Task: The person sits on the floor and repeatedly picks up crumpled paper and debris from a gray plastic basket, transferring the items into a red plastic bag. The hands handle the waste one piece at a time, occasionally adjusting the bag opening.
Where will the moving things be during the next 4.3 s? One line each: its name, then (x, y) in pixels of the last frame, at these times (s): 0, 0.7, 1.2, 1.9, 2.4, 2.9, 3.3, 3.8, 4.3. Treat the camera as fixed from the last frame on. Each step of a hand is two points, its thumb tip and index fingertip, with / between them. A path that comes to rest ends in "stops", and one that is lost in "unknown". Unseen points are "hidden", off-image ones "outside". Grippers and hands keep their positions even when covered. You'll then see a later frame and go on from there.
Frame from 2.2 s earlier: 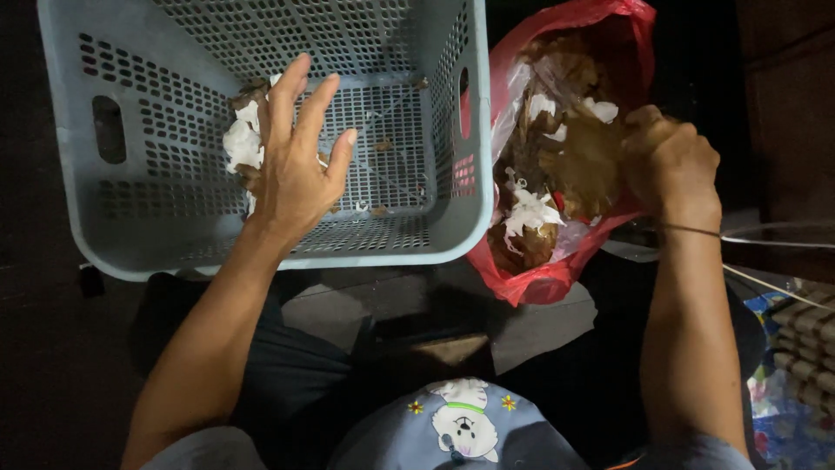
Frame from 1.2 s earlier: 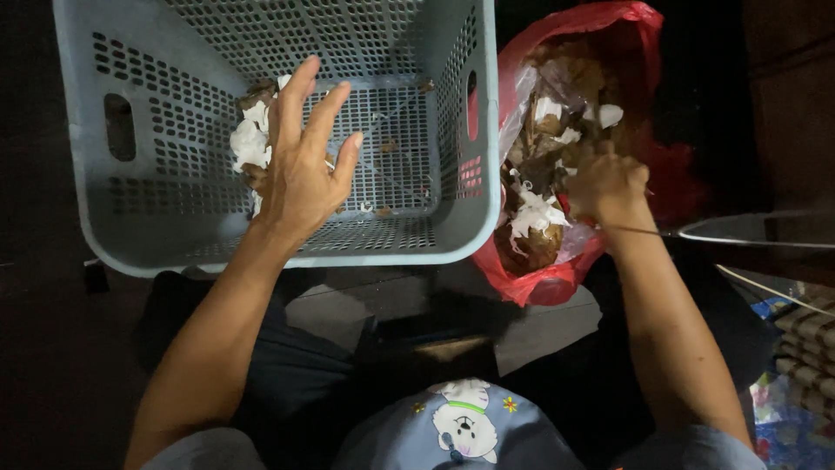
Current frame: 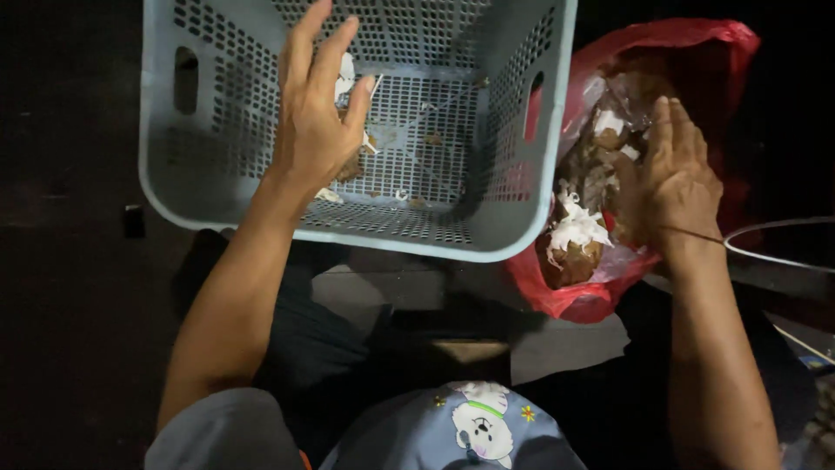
small twisted white tissue: (369, 141) (369, 141) (369, 141) (372, 136) (392, 120) (471, 131) (522, 138) (516, 145) (583, 107)
left hand: (370, 76)/(357, 28) (359, 80)/(344, 34) (345, 163)/(366, 134) (350, 175)/(368, 154) (376, 142)/(389, 124) (416, 139)/(447, 122) (456, 162)/(494, 136) (466, 174)/(502, 146) (435, 123)/(445, 72)
right hand: (615, 156)/(662, 100) (578, 152)/(618, 89) (570, 145)/(616, 91) (576, 160)/(610, 107) (568, 167)/(603, 110) (543, 186)/(555, 130) (510, 183)/(517, 135) (501, 168)/(503, 142) (583, 128)/(591, 106)

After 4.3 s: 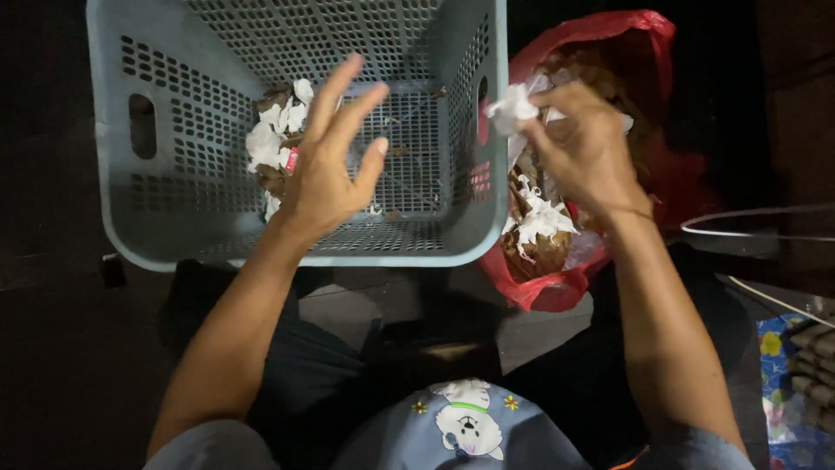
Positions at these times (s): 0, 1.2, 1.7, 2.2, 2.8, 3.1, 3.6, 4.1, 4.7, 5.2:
small twisted white tissue: (513, 107) (617, 120) (606, 133) stops
large crumpled brown leaf: (315, 187) (315, 187) (315, 187) (315, 187) (315, 187) (315, 187) (315, 187) (317, 190) (317, 187) (336, 162)
left hand: (381, 138)/(381, 89) (344, 121)/(324, 67) (341, 121)/(319, 68) (323, 111)/(298, 58) (323, 112)/(298, 63) (328, 115)/(307, 68) (335, 139)/(334, 111) (314, 218)/(329, 203) (323, 219)/(330, 205) (332, 188)/(350, 178)
right hand: (524, 126)/(528, 104) (630, 128)/(650, 121) (630, 123)/(641, 108) (593, 117)/(618, 73) (578, 127)/(596, 86) (575, 131)/(592, 84) (555, 134)/(576, 89) (553, 147)/(562, 109) (536, 158)/(546, 122) (531, 160)/(544, 130)

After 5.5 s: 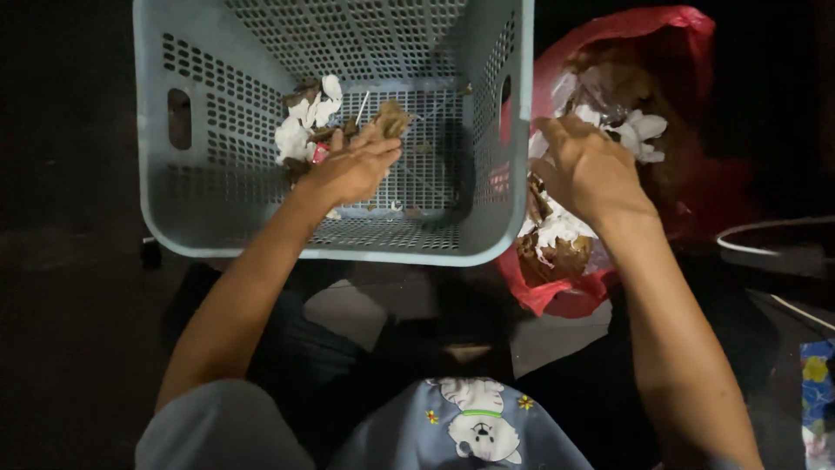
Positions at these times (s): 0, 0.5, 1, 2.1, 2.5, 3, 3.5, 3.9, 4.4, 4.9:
large crumpled brown leaf: (388, 124) (441, 111) (464, 113) (509, 100) (533, 98) (589, 106) (567, 180) (565, 180) (565, 177) (547, 179)
left hand: (387, 173)/(400, 156) (412, 196)/(442, 172) (427, 196)/(463, 175) (376, 138)/(365, 80) (374, 136)/(360, 78) (370, 138)/(357, 81) (371, 138)/(360, 83) (371, 140)/(357, 83) (364, 130)/(346, 77) (320, 103)/(285, 51)
right hand: (539, 167)/(540, 126) (504, 142)/(509, 124) (486, 127)/(486, 122) (535, 104)/(544, 108) (560, 100)/(570, 104) (609, 104)/(624, 106) (614, 162)/(614, 155) (587, 179)/(587, 192) (557, 194)/(558, 179) (569, 152)/(571, 132)

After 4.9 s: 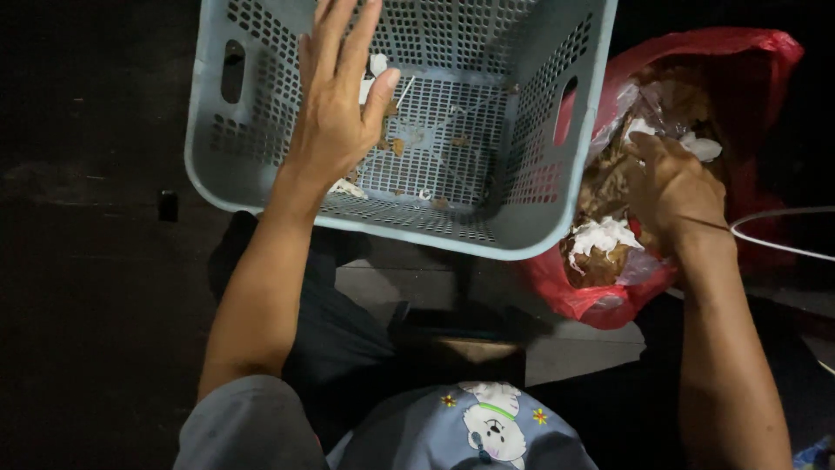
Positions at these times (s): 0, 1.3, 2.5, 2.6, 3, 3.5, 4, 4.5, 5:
large white tissue: hidden hidden (359, 130) (384, 124) (463, 108) (533, 141) (524, 149) (632, 79) (701, 106)
left hand: (394, 70)/(376, 10) (321, 177)/(331, 161) (345, 156)/(331, 156) (355, 157)/(343, 164) (416, 157)/(428, 161) (460, 193)/(464, 202) (455, 175)/(466, 183) (458, 113)/(469, 55) (438, 109)/(444, 50)
right hand: (626, 160)/(627, 141) (614, 171)/(614, 140) (650, 176)/(596, 161) (613, 178)/(608, 139) (569, 191)/(577, 143) (517, 213)/(504, 121) (517, 187)/(515, 156) (620, 132)/(623, 130) (681, 156)/(696, 142)

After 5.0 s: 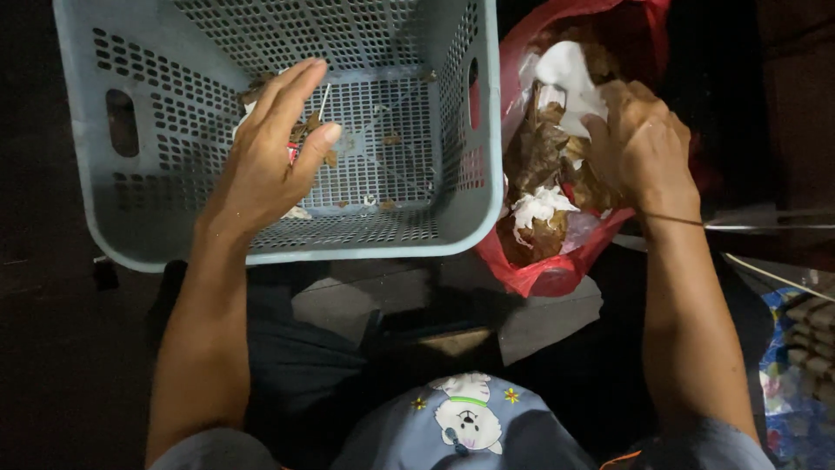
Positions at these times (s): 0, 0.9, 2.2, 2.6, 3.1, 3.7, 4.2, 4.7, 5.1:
large white tissue: (570, 78) (604, 101) (605, 80) stops
left hand: (330, 127)/(321, 65) (336, 132)/(329, 73) (329, 133)/(321, 72) (291, 106)/(270, 43) (285, 103)/(258, 42) (285, 108)/(259, 50) (305, 126)/(293, 95) (313, 166)/(320, 138) (334, 164)/(314, 115)
right hand: (590, 116)/(601, 99) (624, 115)/(639, 144) (566, 151)/(584, 127) (561, 122)/(580, 71) (521, 121)/(544, 53) (515, 127)/(532, 59) (507, 129)/(523, 66) (512, 128)/(529, 68) (509, 136)/(521, 80)

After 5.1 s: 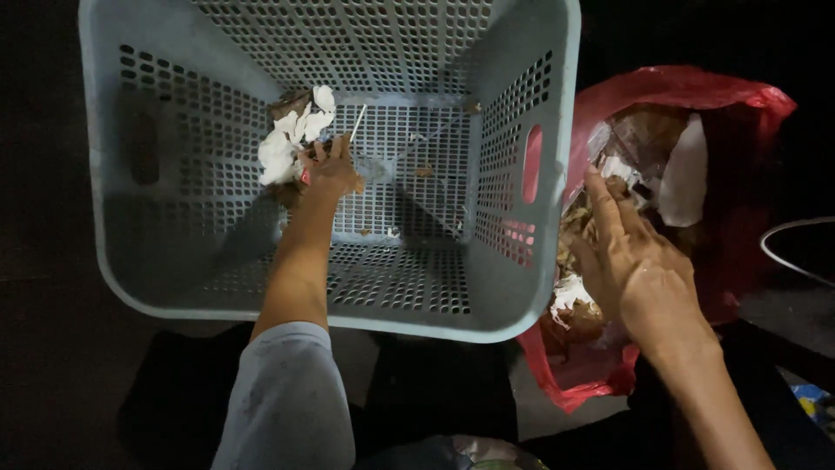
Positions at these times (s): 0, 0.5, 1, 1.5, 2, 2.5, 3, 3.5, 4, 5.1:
small tan leaf scrap: hidden (378, 157) (486, 249) (497, 267) (619, 222) hidden hidden hidden hidden hidden
left hand: (362, 190)/(346, 136) (379, 170)/(389, 143) (440, 279)/(470, 239) (452, 302)/(490, 260) (438, 272)/(461, 224) (437, 271)/(461, 221) (424, 245)/(438, 181) (408, 230)/(419, 168) (391, 220)/(400, 161) (299, 152)/(291, 95)
right hand: (571, 232)/(593, 167) (557, 235)/(571, 171) (512, 271)/(510, 222) (505, 267)/(503, 244) (618, 232)/(619, 223) (591, 300)/(579, 302) (598, 240)/(608, 177) (598, 238)/(618, 169) (595, 242)/(606, 171) (588, 240)/(602, 168)

